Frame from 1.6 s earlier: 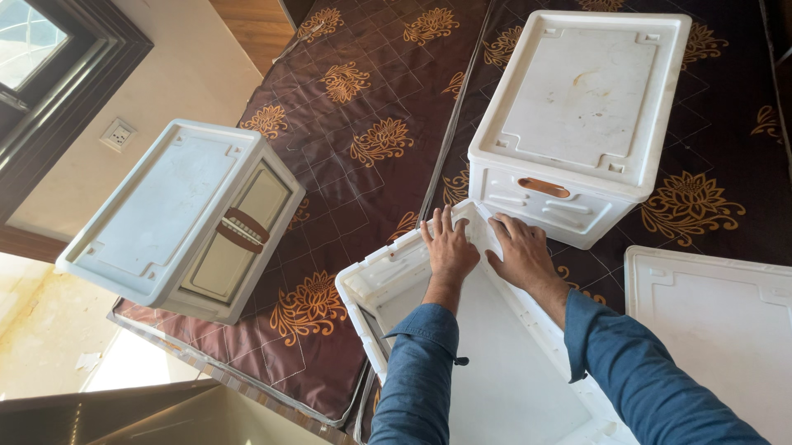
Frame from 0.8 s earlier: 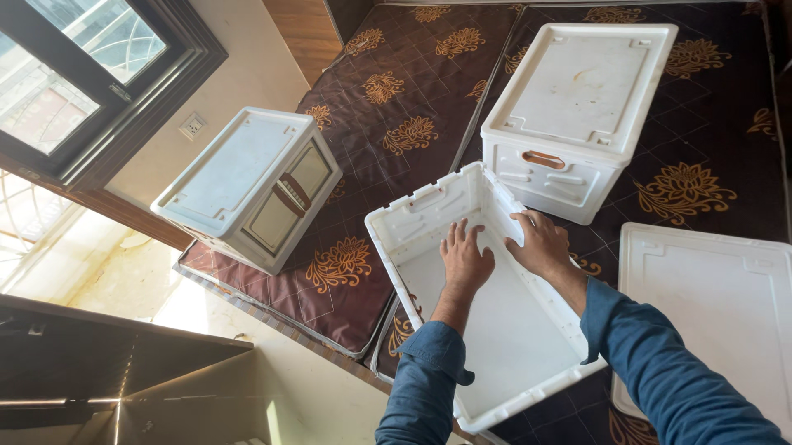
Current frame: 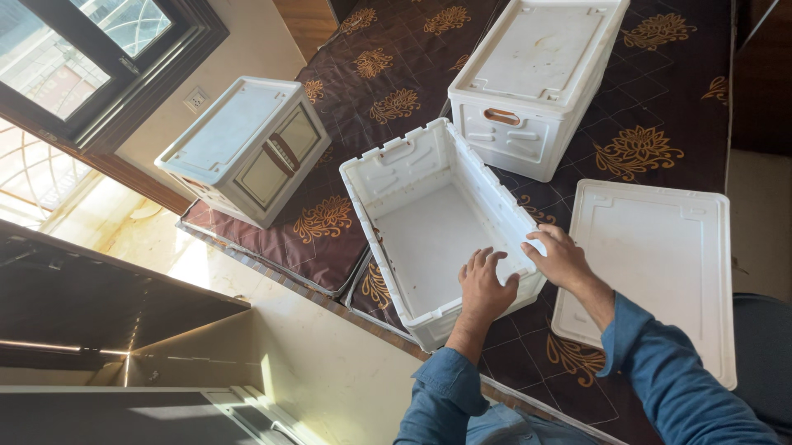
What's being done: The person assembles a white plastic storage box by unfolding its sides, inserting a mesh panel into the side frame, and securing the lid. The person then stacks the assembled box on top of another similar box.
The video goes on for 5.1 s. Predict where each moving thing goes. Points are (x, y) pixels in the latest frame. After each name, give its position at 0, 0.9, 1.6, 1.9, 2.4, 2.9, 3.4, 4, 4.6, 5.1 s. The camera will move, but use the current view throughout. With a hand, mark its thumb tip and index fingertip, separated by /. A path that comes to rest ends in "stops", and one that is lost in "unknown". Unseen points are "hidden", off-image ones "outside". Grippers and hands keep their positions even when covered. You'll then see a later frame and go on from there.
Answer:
white folding storage box with mesh panel: (439, 235) (410, 231) stops
white plastic box lid: (650, 274) (650, 274) (650, 274) (608, 268) (613, 265) (621, 244) (611, 225) (605, 235) (626, 207) (604, 250)
left hand: (514, 279)/(503, 256) (580, 301)/(595, 281) (604, 328)/(614, 310) (611, 327)/(621, 311) (615, 332)/(624, 316) (635, 344)/(642, 311) (622, 321)/(619, 281) (618, 316)/(614, 268) (619, 284)/(610, 246) (605, 289)/(597, 271)
right hand: (523, 248)/(529, 238) (593, 277)/(603, 266) (652, 336)/(669, 340) (654, 346)/(682, 352) (665, 339)/(674, 352) (671, 311)/(683, 323) (649, 271)/(656, 272) (635, 295)/(606, 308) (605, 313)/(579, 324) (598, 352)/(594, 362)

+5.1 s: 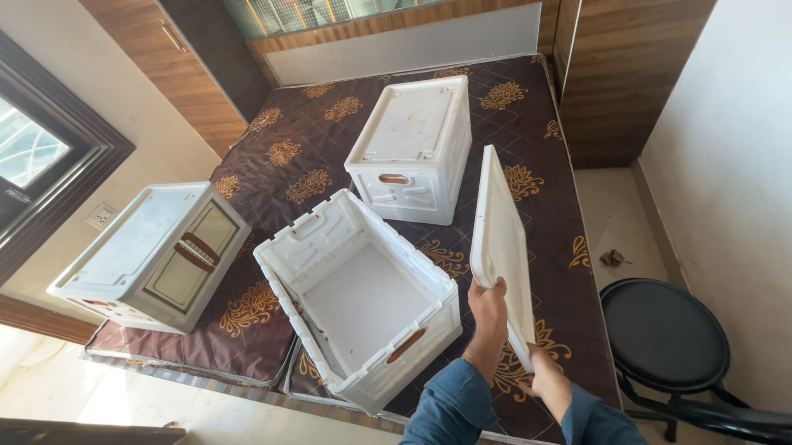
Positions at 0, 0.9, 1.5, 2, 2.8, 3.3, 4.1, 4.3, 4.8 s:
white plastic box lid: (502, 251) (456, 242) (385, 255) (361, 248) (353, 253) (354, 254) (348, 250) stops
left hand: (501, 279)/(493, 267) (436, 319)/(425, 302) (380, 326)/(364, 314) (350, 332)/(339, 327) (344, 334)/(332, 333) (346, 342)/(318, 351) (338, 347)/(319, 348) stops
right hand: (529, 342)/(530, 353) (529, 327)/(526, 341) (481, 266)/(486, 272) (448, 249)/(457, 251) (439, 249)/(448, 250) (441, 251)/(452, 251) (435, 251)/(441, 251) (432, 250)/(438, 248) (430, 253)/(438, 245)

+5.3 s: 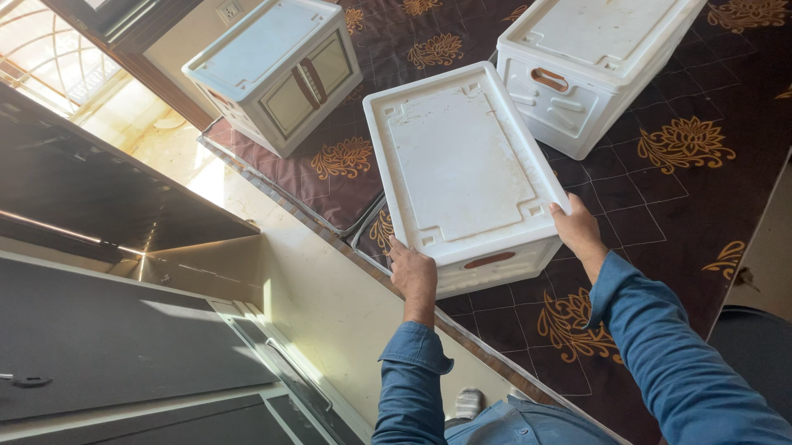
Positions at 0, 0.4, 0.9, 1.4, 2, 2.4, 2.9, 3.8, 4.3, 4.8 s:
white folding storage box with mesh panel: (470, 229) (470, 229) (470, 229) (470, 229) (466, 214) (465, 210) (463, 206) (446, 215) (452, 205) (452, 203)
white plastic box lid: (459, 163) (457, 160) (456, 159) (457, 160) (459, 169) (461, 169) (462, 170) (459, 181) stops
left hand: (415, 250)/(390, 239) (480, 230)/(477, 210) (517, 228)/(508, 207) (517, 229)/(509, 208) (435, 200)/(427, 173) (397, 182)/(387, 175) (398, 185)/(386, 177) (394, 148)/(380, 124) (394, 137)/(390, 114) (391, 124)/(388, 107)
right hand: (553, 206)/(562, 196) (558, 199)/(554, 193) (555, 200)/(551, 191) (556, 199)/(551, 191) (523, 187)/(534, 163) (409, 174)/(412, 156) (390, 175)/(394, 167) (387, 161)/(396, 150) (385, 164)/(396, 158) (379, 165)/(388, 151)

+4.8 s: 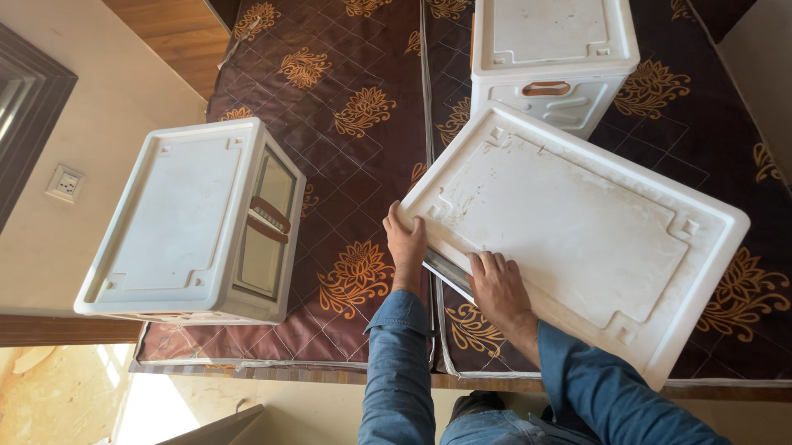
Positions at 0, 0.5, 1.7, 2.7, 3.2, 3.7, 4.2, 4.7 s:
white folding storage box with mesh panel: (557, 260) (582, 250) (599, 238) (579, 216) (571, 216) (567, 219) (573, 226) (587, 251)
white plastic box lid: (572, 235) (590, 203) (614, 200) (598, 209) (589, 215) (585, 218) (592, 222) (606, 240)
left hand: (418, 218)/(395, 201) (453, 231)/(427, 223) (465, 228)/(452, 207) (476, 169)/(463, 162) (476, 162)/(464, 140) (472, 158)/(467, 150) (468, 165)/(462, 153) (464, 200)/(455, 185)
right hand: (468, 278)/(470, 256) (526, 272)/(525, 252) (459, 200)/(465, 175) (465, 131)/(476, 127) (464, 132)/(475, 140) (465, 134)/(470, 143) (459, 137)/(469, 151) (443, 176)/(459, 185)

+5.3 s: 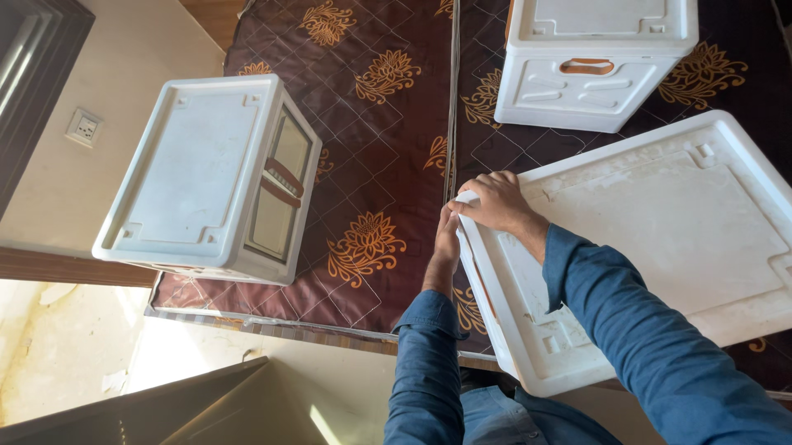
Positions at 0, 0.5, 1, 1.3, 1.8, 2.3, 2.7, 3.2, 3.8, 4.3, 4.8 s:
white folding storage box with mesh panel: (606, 272) (578, 284) (542, 273) (535, 277) (533, 272) (535, 267) (556, 259) (570, 255) (589, 254) (599, 266) (608, 272)
white plastic box lid: (631, 250) (613, 264) (589, 248) (582, 255) (574, 247) (576, 243) (595, 237) (606, 230) (618, 232) (637, 239) (646, 246)
left hand: (453, 212)/(459, 198) (452, 228)/(455, 208) (448, 230)/(450, 200) (451, 236)/(457, 198) (452, 235)/(453, 198) (444, 218)/(443, 191) (462, 203)/(455, 184) (475, 215)/(475, 202) (487, 230)/(497, 229) (496, 226)/(488, 223) (541, 285)/(502, 278)
right hand: (455, 205)/(464, 194) (443, 218)/(453, 204) (441, 215)/(457, 203) (439, 225)/(449, 210) (436, 223)/(446, 206) (438, 225)/(445, 205) (441, 219)/(450, 202) (462, 241)/(472, 222) (472, 241)/(490, 243) (545, 248)/(555, 241) (687, 320)/(704, 327)

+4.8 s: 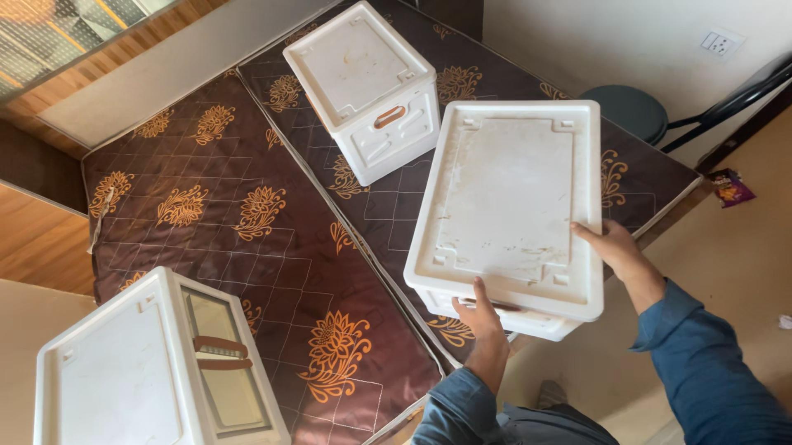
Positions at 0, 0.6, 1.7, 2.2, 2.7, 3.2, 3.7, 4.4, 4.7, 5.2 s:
white folding storage box with mesh panel: (507, 235) (502, 250) (513, 183) (470, 110) (422, 73) (436, 46) (424, 41) (388, 41) (382, 41) (379, 43)
white plastic box lid: (511, 201) (504, 218) (506, 131) (463, 55) (405, 16) outside outside outside outside outside
left hand: (477, 277)/(452, 296) (532, 309)/(484, 323) (465, 248)/(409, 240) (420, 179)/(372, 170) (372, 127)/(349, 129) (390, 100)/(358, 100) (353, 86)/(342, 85) (364, 94)/(328, 84) (339, 98)/(302, 76) (328, 97)/(297, 72)
right hand: (571, 226)/(585, 223) (567, 236)/(576, 233) (538, 191)/(537, 177) (492, 115)/(499, 100) (438, 69)/(445, 57) (456, 53)/(462, 43) (424, 46)/(428, 42) (382, 66)/(399, 61) (403, 42)/(407, 1) (401, 44)/(399, 3)

